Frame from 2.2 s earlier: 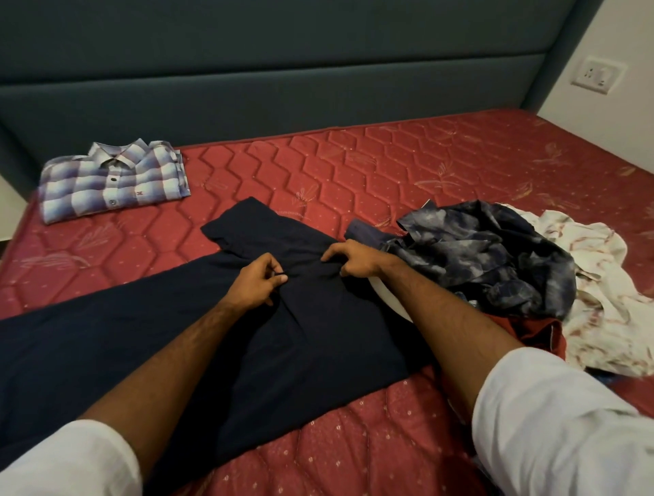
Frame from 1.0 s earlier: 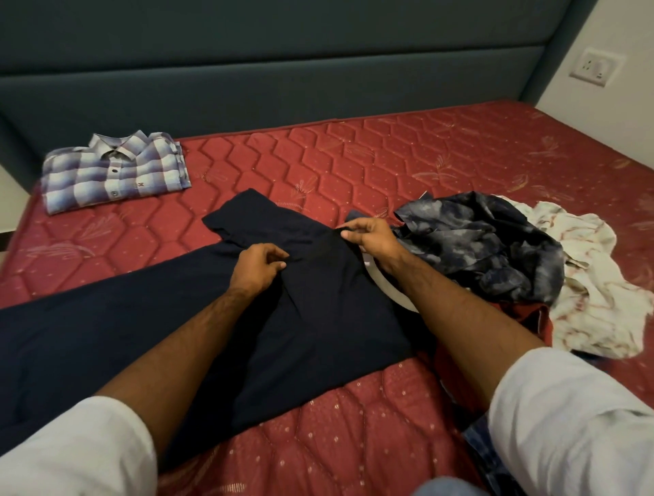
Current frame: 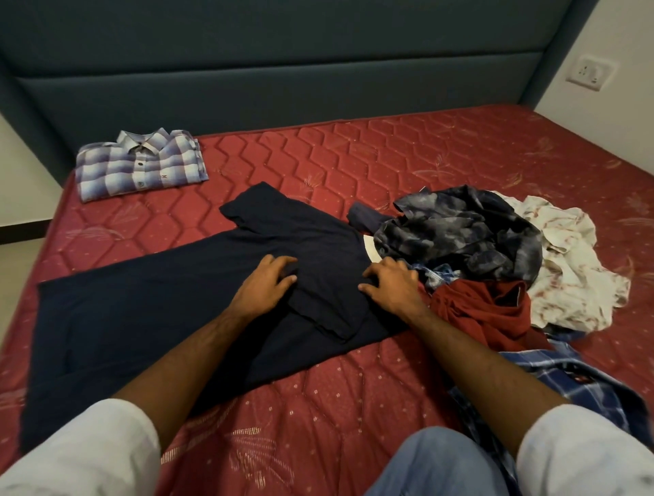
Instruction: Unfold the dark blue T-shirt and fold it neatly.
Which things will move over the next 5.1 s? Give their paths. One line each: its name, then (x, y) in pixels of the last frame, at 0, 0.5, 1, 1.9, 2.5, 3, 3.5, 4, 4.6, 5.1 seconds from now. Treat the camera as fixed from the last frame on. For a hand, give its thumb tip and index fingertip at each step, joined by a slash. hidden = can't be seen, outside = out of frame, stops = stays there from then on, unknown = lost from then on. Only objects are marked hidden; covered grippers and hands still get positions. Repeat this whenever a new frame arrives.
dark blue T-shirt: (209, 302) (214, 301) (222, 312) (217, 313) (214, 365) (189, 391) (207, 382) (209, 380) (206, 383) (205, 401)
left hand: (293, 278)/(294, 265) (277, 354)/(270, 329) (109, 377)/(102, 357) (106, 455)/(132, 412) outside (31, 427)/(33, 420) (60, 329)/(57, 313) (47, 327)/(42, 318) (33, 329)/(38, 316) outside/(1, 363)
right hand: (362, 287)/(366, 278) (314, 336)/(305, 307) (258, 321)/(250, 306) (289, 371)/(255, 343) (300, 425)/(241, 401) (256, 455)/(237, 417) (287, 244)/(311, 232) (245, 258)/(242, 240) (250, 256)/(254, 248) (280, 292)/(271, 288)

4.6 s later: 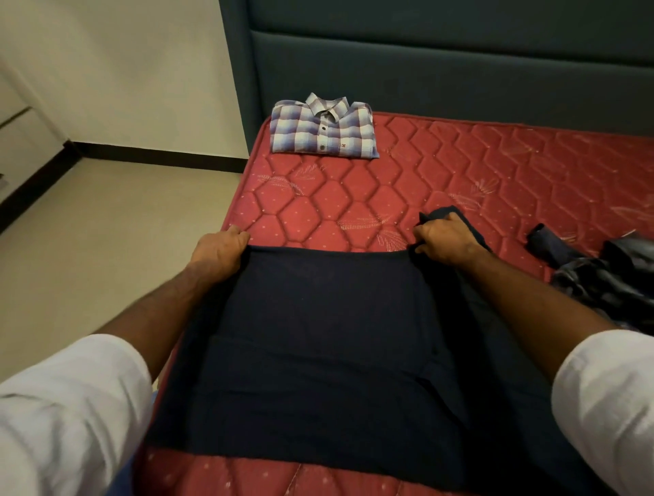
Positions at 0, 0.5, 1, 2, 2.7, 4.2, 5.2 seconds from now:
dark blue T-shirt: (353, 353) (366, 374) (364, 382) (378, 383) (400, 397) (397, 395) (365, 379)
left hand: (236, 252)/(238, 243) (214, 286)/(223, 275) (197, 331)/(208, 325) (460, 297)/(434, 278) (516, 355)/(556, 325) (516, 400)/(512, 389) (454, 334)/(445, 327)
right hand: (418, 248)/(425, 241) (458, 298)/(450, 291) (451, 345)/(448, 336) (476, 287)/(481, 277) (535, 361)/(514, 320) (574, 424)/(565, 421) (524, 344)/(525, 328)

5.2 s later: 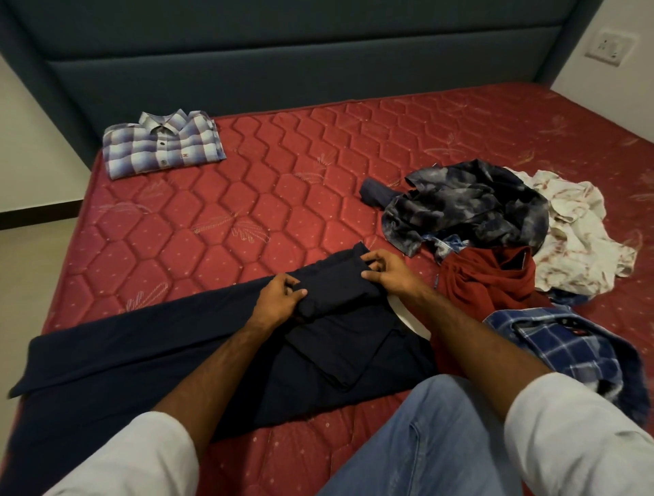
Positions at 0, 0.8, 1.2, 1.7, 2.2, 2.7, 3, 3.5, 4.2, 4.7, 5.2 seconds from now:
dark blue T-shirt: (240, 358) (238, 350) (237, 364) (254, 357) (241, 361) (239, 359) (231, 362) (235, 362) (297, 343) (295, 339) (258, 337)
left hand: (306, 290)/(299, 287) (331, 306)/(324, 273) (239, 321)/(235, 291) (29, 379)/(18, 378) (42, 370)/(41, 392) (43, 369)/(44, 362) (35, 379)/(39, 368) (88, 324)/(80, 306) (238, 308)/(235, 290) (208, 323)/(186, 314) (215, 273)/(189, 241)
right hand: (366, 278)/(365, 265) (351, 246)/(363, 253) (294, 284)/(301, 266) (125, 387)/(141, 337) (87, 409)/(88, 368) outside/(57, 386) outside/(49, 368) (70, 379)/(91, 323) (284, 335)/(292, 308) (263, 349)/(279, 306) (218, 329)/(226, 305)

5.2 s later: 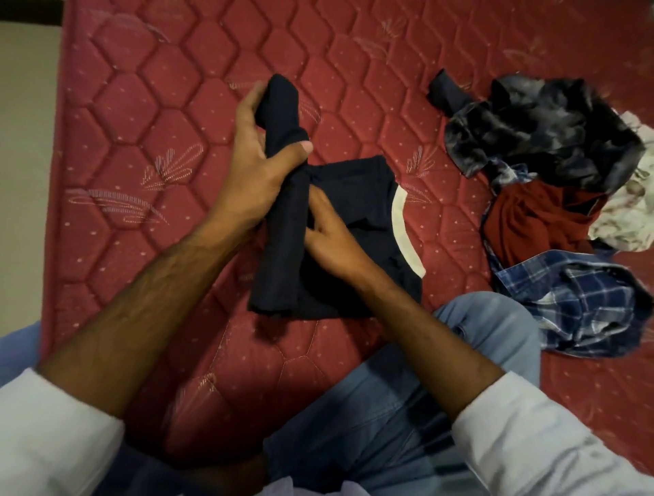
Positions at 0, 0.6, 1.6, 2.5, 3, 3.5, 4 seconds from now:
dark blue T-shirt: (332, 230) (366, 236) (390, 140) (366, 178) outside outside outside
left hand: (308, 148)/(268, 97) (327, 196)/(298, 177) (456, 200)/(461, 150) (331, 149)/(329, 140) outside outside (325, 68)/(318, 48)
right hand: (287, 213)/(288, 188) (396, 206)/(400, 197) (421, 157)/(409, 159) (405, 152)/(402, 148) outside outside (361, 78)/(373, 62)

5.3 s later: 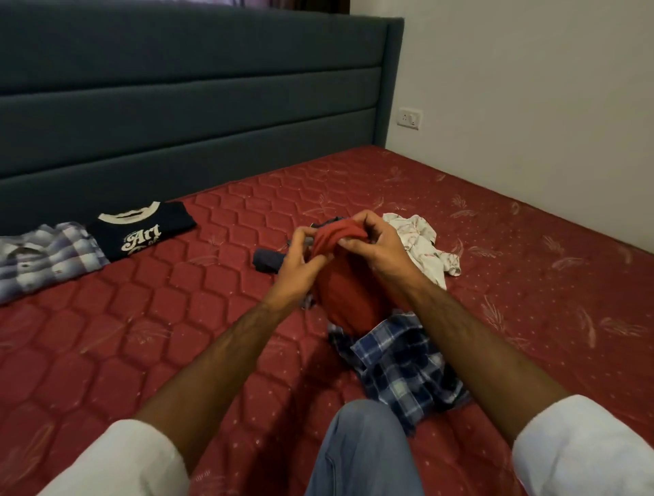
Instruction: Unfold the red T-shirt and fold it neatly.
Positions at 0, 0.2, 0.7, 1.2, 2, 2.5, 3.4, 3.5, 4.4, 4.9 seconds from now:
red T-shirt: (347, 276) (319, 236) (192, 235) (58, 256) (56, 279) (65, 319) outside outside (90, 308) outside
left hand: (327, 248)/(320, 234) (268, 179)/(262, 158) (62, 90)/(63, 90) outside outside outside outside outside outside outside
right hand: (333, 240)/(339, 222) (293, 194)/(303, 167) (227, 138)/(220, 150) (65, 189)/(61, 170) (110, 148)/(122, 150) (88, 167)/(66, 168) (43, 203)/(22, 170) (32, 185)/(6, 161) (217, 197)/(215, 207) outside

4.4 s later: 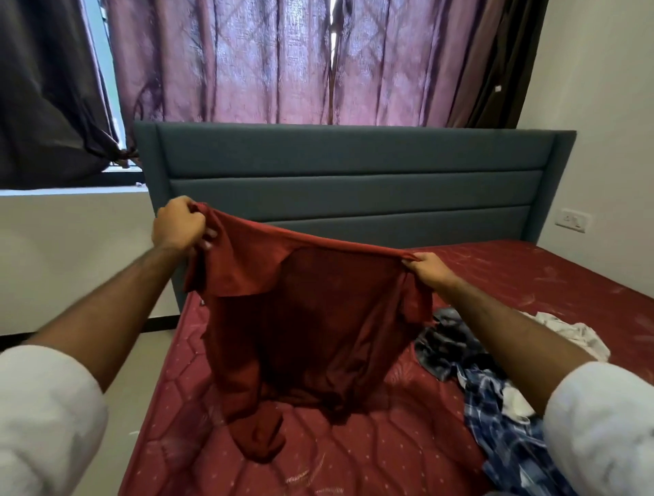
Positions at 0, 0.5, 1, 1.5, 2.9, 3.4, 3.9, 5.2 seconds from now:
red T-shirt: (307, 317) (317, 163) (301, 307) (317, 395) (343, 383) (345, 379) (339, 387) (327, 387)
left hand: (195, 218)/(205, 214) (218, 80)/(214, 73) (200, 317)/(206, 306) (207, 424)/(178, 434) (311, 323)/(317, 315) (309, 314)/(310, 309) (341, 348)/(340, 335) (312, 487)/(325, 451)
right hand: (402, 262)/(400, 269) (432, 122)/(423, 110) (419, 347)/(422, 341) (438, 473)/(417, 462) (402, 318)/(408, 315) (412, 321)/(410, 316) (403, 336)/(416, 343) (434, 412)/(443, 412)

